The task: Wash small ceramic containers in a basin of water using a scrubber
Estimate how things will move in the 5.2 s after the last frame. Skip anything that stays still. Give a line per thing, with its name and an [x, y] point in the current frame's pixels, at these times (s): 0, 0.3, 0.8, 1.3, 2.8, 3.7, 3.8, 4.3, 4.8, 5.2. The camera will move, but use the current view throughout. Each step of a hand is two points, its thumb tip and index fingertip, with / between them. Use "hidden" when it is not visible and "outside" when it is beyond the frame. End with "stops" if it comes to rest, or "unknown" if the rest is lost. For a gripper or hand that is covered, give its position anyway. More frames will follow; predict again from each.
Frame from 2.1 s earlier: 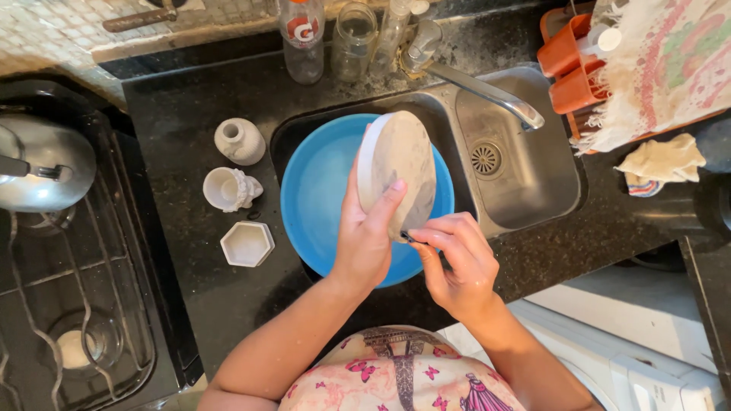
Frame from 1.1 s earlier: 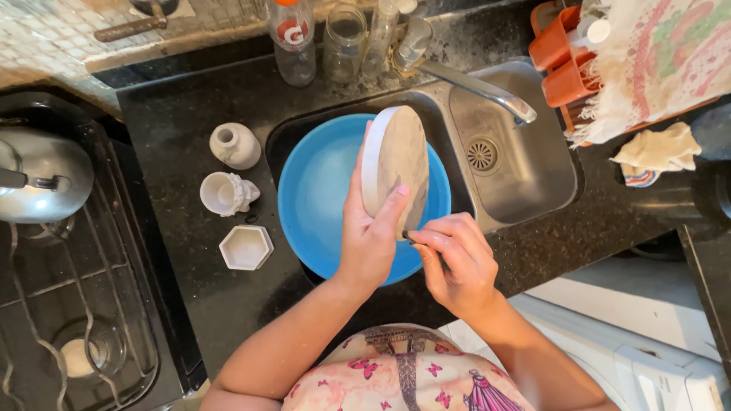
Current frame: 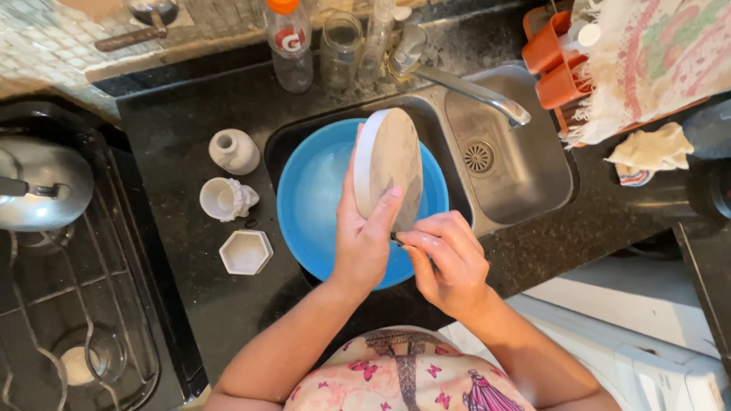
round white marbled ceramic dish: [388, 171] [386, 172] [386, 174] [387, 175] [396, 193] [391, 192] [392, 191] [392, 190] [365, 180] [342, 180]
small black scrubber: [396, 237] [396, 237] [398, 238] [404, 236] [400, 244] [403, 251] [400, 251] [403, 250] [477, 274] [484, 266]
left hand: [397, 184]/[359, 131] [396, 186]/[358, 132] [393, 184]/[357, 131] [394, 184]/[358, 133] [388, 194]/[379, 159] [389, 191]/[370, 152] [388, 191]/[370, 154] [387, 190]/[366, 152] [356, 176]/[338, 147] [341, 173]/[320, 149]
right hand: [407, 238]/[402, 234] [407, 239]/[399, 234] [406, 239]/[399, 234] [416, 235]/[410, 232] [411, 242]/[406, 243] [412, 243]/[407, 245] [410, 245]/[406, 247] [414, 244]/[407, 246] [469, 264]/[472, 254] [388, 184]/[387, 201]

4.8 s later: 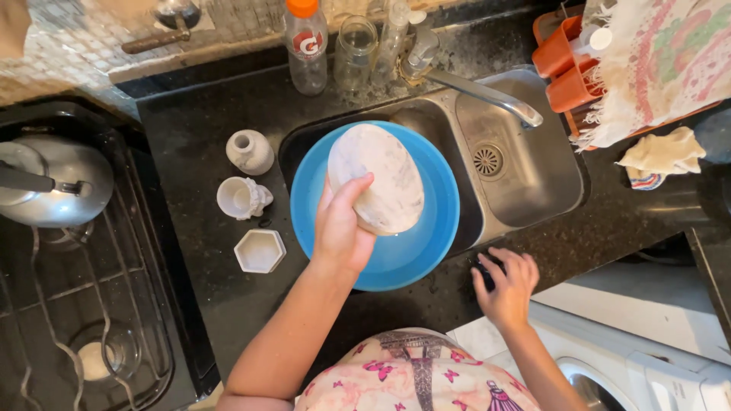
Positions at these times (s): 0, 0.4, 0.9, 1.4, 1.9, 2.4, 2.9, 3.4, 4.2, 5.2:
round white marbled ceramic dish: [376, 179] [352, 180] [359, 189] [359, 183] [358, 180] [364, 186] [355, 192] [367, 185] [381, 178] [354, 201]
left hand: [367, 175]/[349, 147] [352, 173]/[330, 150] [359, 176]/[338, 160] [344, 157]/[338, 152] [342, 159]/[346, 153] [351, 163]/[357, 159] [339, 166]/[344, 165] [348, 160]/[361, 160] [380, 169]/[366, 146] [360, 212]/[350, 182]
right hand: [478, 264]/[481, 254] [396, 185]/[394, 202] [405, 160]/[389, 160] [398, 232]/[394, 206] [409, 164]/[396, 170] [407, 197]/[400, 198] [384, 168]/[362, 169] [404, 224]/[408, 196] [386, 226]/[413, 173] [396, 185]/[387, 187]

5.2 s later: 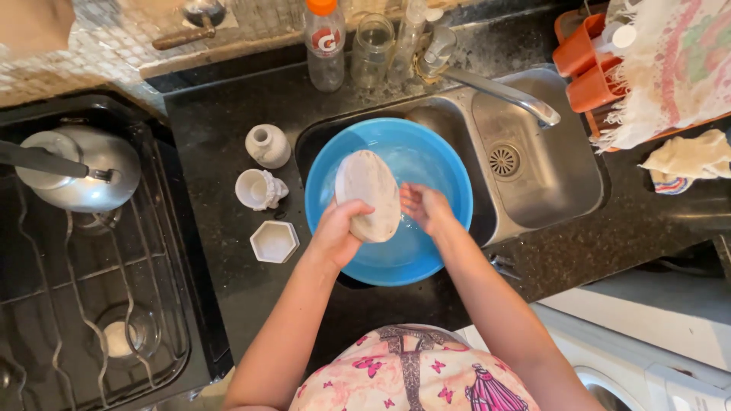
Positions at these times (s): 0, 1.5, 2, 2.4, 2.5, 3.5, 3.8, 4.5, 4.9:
round white marbled ceramic dish: [368, 196] [387, 212] [387, 209] [372, 209] [369, 208] [390, 215] stops
small black scrubber: [505, 268] hidden [506, 266] [463, 213] [438, 204] [413, 168] [406, 171] [402, 178] [390, 188]
left hand: [373, 207]/[364, 177] [385, 221]/[383, 186] [384, 226]/[380, 169] [368, 228]/[363, 171] [366, 227]/[359, 170] [391, 240]/[387, 166] stops
right hand: [410, 183]/[401, 186] [421, 196]/[422, 174] [492, 277]/[499, 251] [449, 218]/[454, 205] [431, 208]/[429, 198] [410, 178]/[420, 160] [402, 182]/[413, 166] [397, 190]/[406, 175] [389, 196]/[395, 184]

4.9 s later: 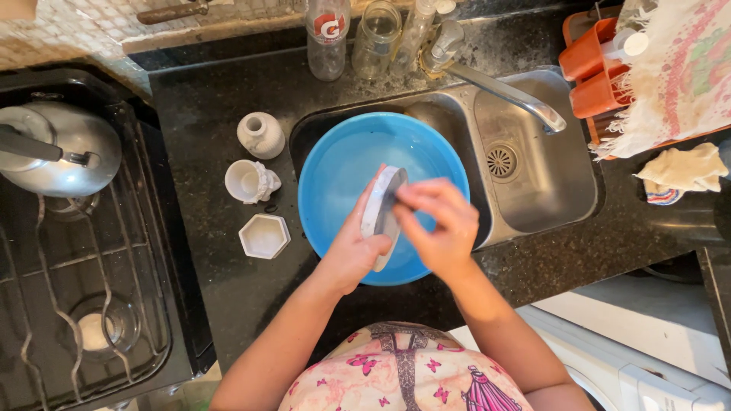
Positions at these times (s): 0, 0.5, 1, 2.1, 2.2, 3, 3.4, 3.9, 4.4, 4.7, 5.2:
round white marbled ceramic dish: [385, 217] [387, 221] [383, 218] [388, 212] [387, 210] [386, 204] [386, 197] [403, 188] [403, 197] [403, 198] [402, 226]
small black scrubber: [396, 198] [400, 188] [483, 241] [504, 267] stops
left hand: [385, 246]/[384, 168] [385, 245]/[388, 169] [370, 237]/[379, 177] [389, 213]/[393, 183] [385, 222]/[390, 183] [379, 208]/[382, 182] [369, 202]/[382, 174] [389, 179]/[365, 137] [432, 193]/[392, 142] [436, 197]/[392, 142] [399, 204]/[408, 165]
right hand: [391, 201]/[399, 189] [395, 195]/[395, 190] [482, 248]/[488, 236] [383, 191]/[353, 173] [393, 179]/[367, 154] [368, 204]/[358, 170] [438, 186]/[424, 184] [454, 197]/[446, 182] [435, 206]/[431, 187] [435, 208]/[432, 188] [430, 179]/[417, 170]

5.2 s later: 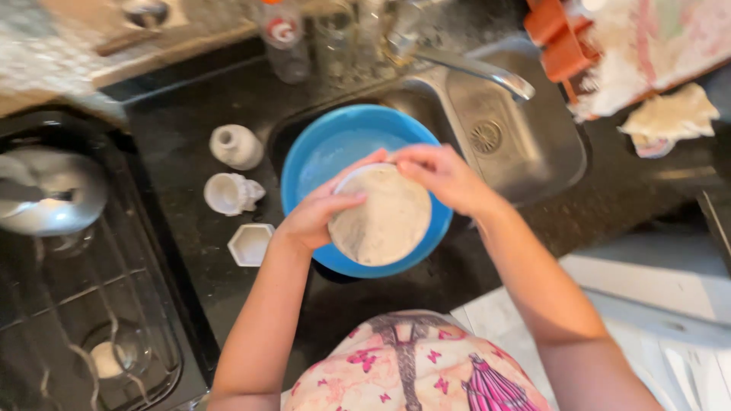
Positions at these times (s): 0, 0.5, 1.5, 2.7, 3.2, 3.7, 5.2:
small black scrubber: [488, 239] [490, 239] [408, 174] [405, 179] [403, 176] [402, 177] [487, 219]
left hand: [372, 192]/[378, 153] [366, 197]/[362, 152] [391, 223]/[381, 150] [389, 221]/[377, 150] [391, 223]/[377, 154] [395, 226]/[380, 157] [370, 218]/[364, 157]
right hand: [401, 163]/[388, 156] [483, 249]/[491, 228] [399, 176]/[410, 171] [403, 173]/[409, 174] [398, 173]/[409, 174] [398, 176]/[407, 174] [480, 209]/[484, 208]

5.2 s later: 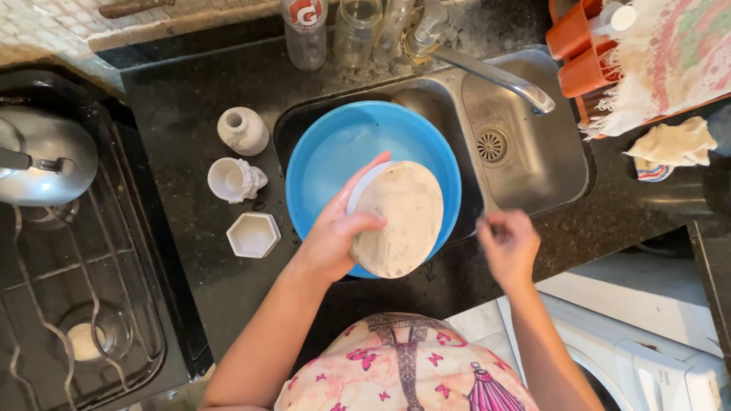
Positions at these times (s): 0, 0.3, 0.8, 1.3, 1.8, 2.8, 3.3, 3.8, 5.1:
round white marbled ceramic dish: [395, 219] [381, 205] [363, 199] [371, 188] [362, 180] [368, 198] [346, 189] [365, 182] [359, 179]
small black scrubber: [492, 229] [490, 248] stops
left hand: [380, 219]/[378, 156] [370, 206]/[365, 153] [354, 201]/[345, 160] [367, 190]/[363, 150] [344, 159]/[344, 146] [345, 172]/[363, 172] [313, 162]/[335, 160] [336, 155]/[359, 156] [356, 175]/[345, 154]
right hand: [484, 218]/[488, 217] [473, 233]/[489, 221] [407, 160]/[392, 160] [388, 153]/[371, 157] [412, 147]/[393, 148] [370, 225]/[362, 216] [394, 180]/[391, 174] [350, 216]/[340, 187] [374, 204]/[376, 189]

